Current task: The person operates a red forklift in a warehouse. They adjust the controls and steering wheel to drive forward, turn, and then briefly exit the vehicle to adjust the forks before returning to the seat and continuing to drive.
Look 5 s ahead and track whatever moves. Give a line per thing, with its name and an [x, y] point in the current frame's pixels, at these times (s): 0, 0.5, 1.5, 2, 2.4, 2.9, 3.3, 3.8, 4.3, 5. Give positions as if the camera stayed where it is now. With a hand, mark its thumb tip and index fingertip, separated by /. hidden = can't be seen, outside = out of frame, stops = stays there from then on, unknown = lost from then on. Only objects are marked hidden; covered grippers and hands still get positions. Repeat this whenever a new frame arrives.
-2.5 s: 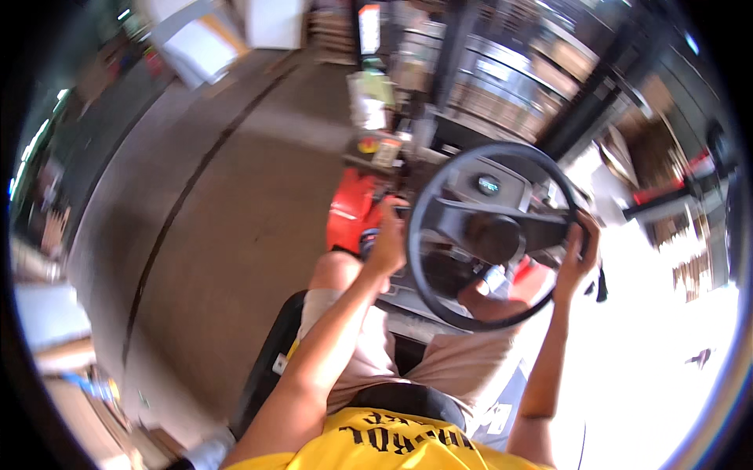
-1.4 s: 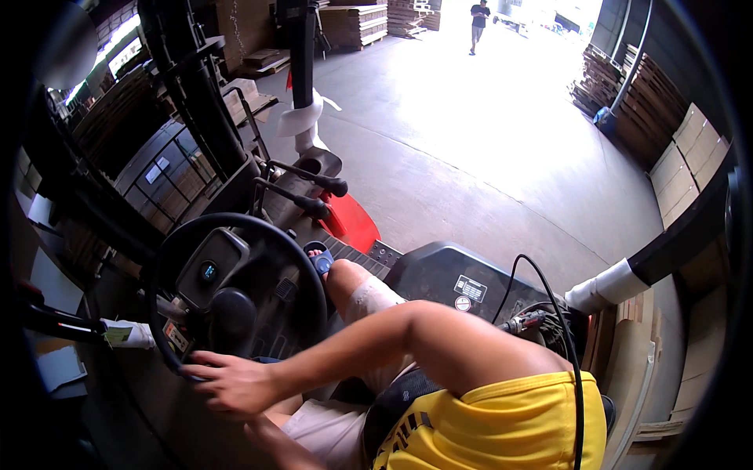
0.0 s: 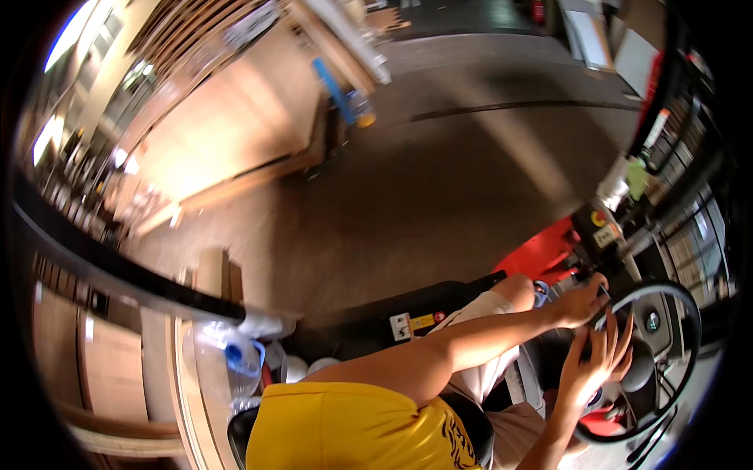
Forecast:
black steering wheel: [633, 362] [629, 355] [648, 381] [646, 430] [643, 425] [629, 411] [633, 414] [627, 434] [638, 437] [637, 342]
left hand: [605, 299]/[602, 286] [600, 293]/[596, 279] [612, 279]/[609, 272] [607, 365]/[622, 337] [583, 449]/[603, 443] [580, 431]/[588, 431] [580, 428]/[586, 432] [576, 435]/[597, 435] [478, 439]/[494, 425] [476, 449]/[487, 449]
right hand: [592, 329]/[594, 334] [580, 402]/[582, 399] [696, 349]/[699, 351] [554, 447]/[572, 438] unknown

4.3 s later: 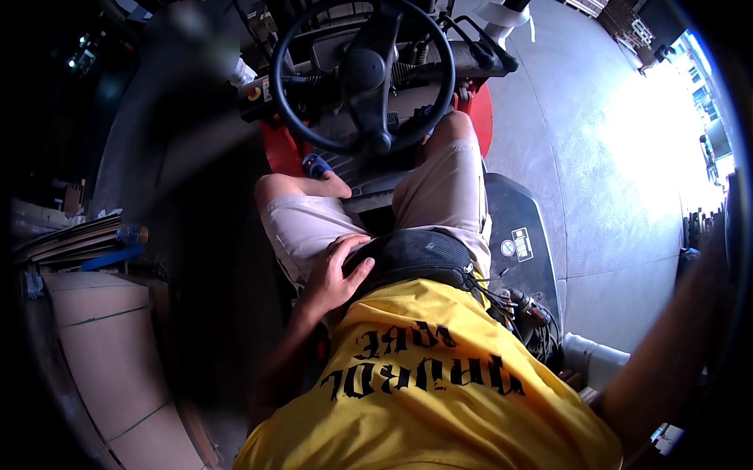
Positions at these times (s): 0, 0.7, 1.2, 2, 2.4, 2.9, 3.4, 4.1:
black steering wheel: [362, 70] [355, 69] [344, 61] [319, 56] [293, 60] [296, 68] [278, 75] [248, 85]
left hand: [374, 262]/[368, 240] [391, 264]/[390, 254] [423, 265]/[419, 260] [298, 176]/[299, 165] [246, 139]/[246, 129] [226, 144]/[231, 136] [232, 143]/[235, 134] [235, 139]/[238, 134]
right hand: [594, 67]/[618, 23] [262, 96]/[266, 95] [414, 57]/[394, 41] [384, 28]/[372, 13] [287, 121]/[275, 107] [236, 113]/[240, 107] [236, 123]/[239, 113] [252, 121]/[253, 116]

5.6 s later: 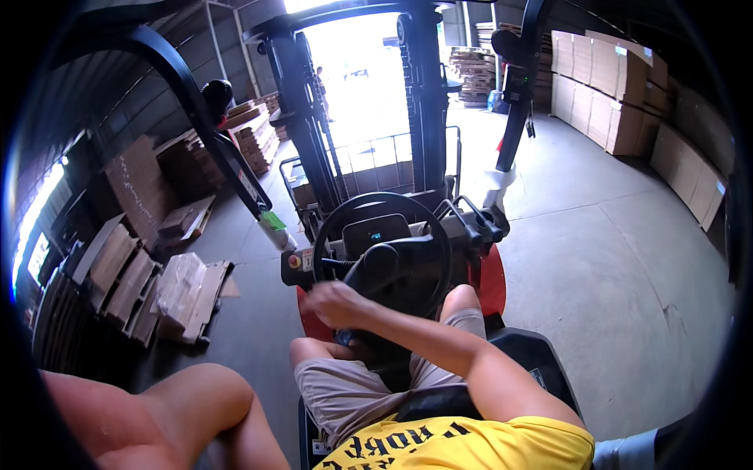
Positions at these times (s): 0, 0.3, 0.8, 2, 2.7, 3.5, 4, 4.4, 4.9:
black steering wheel: [381, 261] [376, 252] [359, 254] [352, 247] [340, 246] [341, 230] [346, 222] [341, 204] [351, 196]
right hand: [320, 307]/[310, 309] [403, 285]/[394, 283] [396, 265]/[386, 261] [388, 236]/[379, 231] [345, 287]/[340, 286] [299, 239]/[297, 235] [350, 180]/[350, 178] [346, 235]/[344, 229] [366, 215]/[364, 210]

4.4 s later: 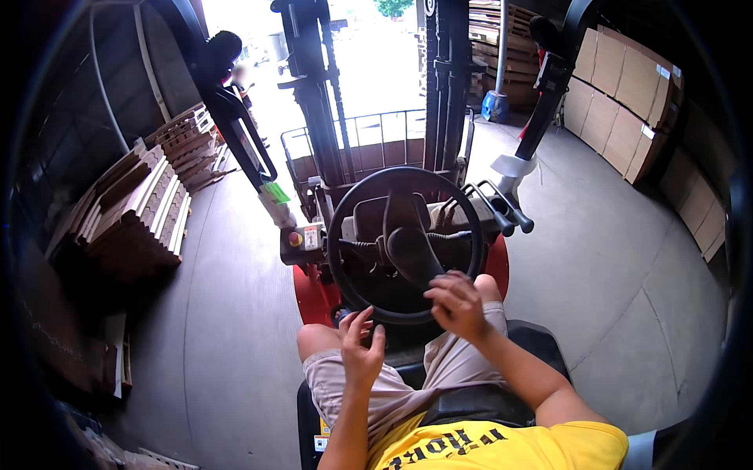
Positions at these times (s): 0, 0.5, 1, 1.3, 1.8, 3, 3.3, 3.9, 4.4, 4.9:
black steering wheel: [405, 246] [399, 223] [400, 196] [403, 168] [404, 151] [388, 128] [372, 124] [351, 115] [346, 101] [341, 104]
left hand: [378, 328]/[369, 311] [381, 301]/[355, 279] [383, 264]/[356, 247] [384, 242]/[357, 228] [393, 218]/[366, 204] [383, 186]/[358, 170] [366, 179]/[341, 164] [344, 161]/[325, 149] [341, 149]/[322, 139] [333, 119]/[325, 109]
right hand: [440, 298]/[435, 290] [444, 251]/[442, 244] [378, 145]/[376, 137] [352, 197]/[347, 187] [397, 204]/[396, 201] [377, 169]/[375, 164] [359, 164]/[356, 159] [337, 149]/[334, 144] [345, 120]/[341, 114] [365, 98]/[367, 83]

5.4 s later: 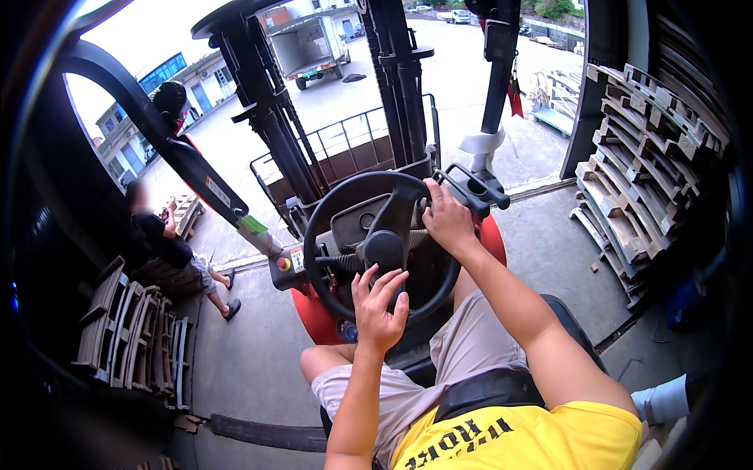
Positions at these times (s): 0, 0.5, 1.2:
black steering wheel: [382, 249] [361, 214] [355, 180]
left hand: [406, 296]/[405, 275] [379, 246]/[378, 230] [364, 196]/[364, 185]
right hand: [430, 209]/[431, 181] [401, 177]/[401, 154] [387, 149]/[389, 132]

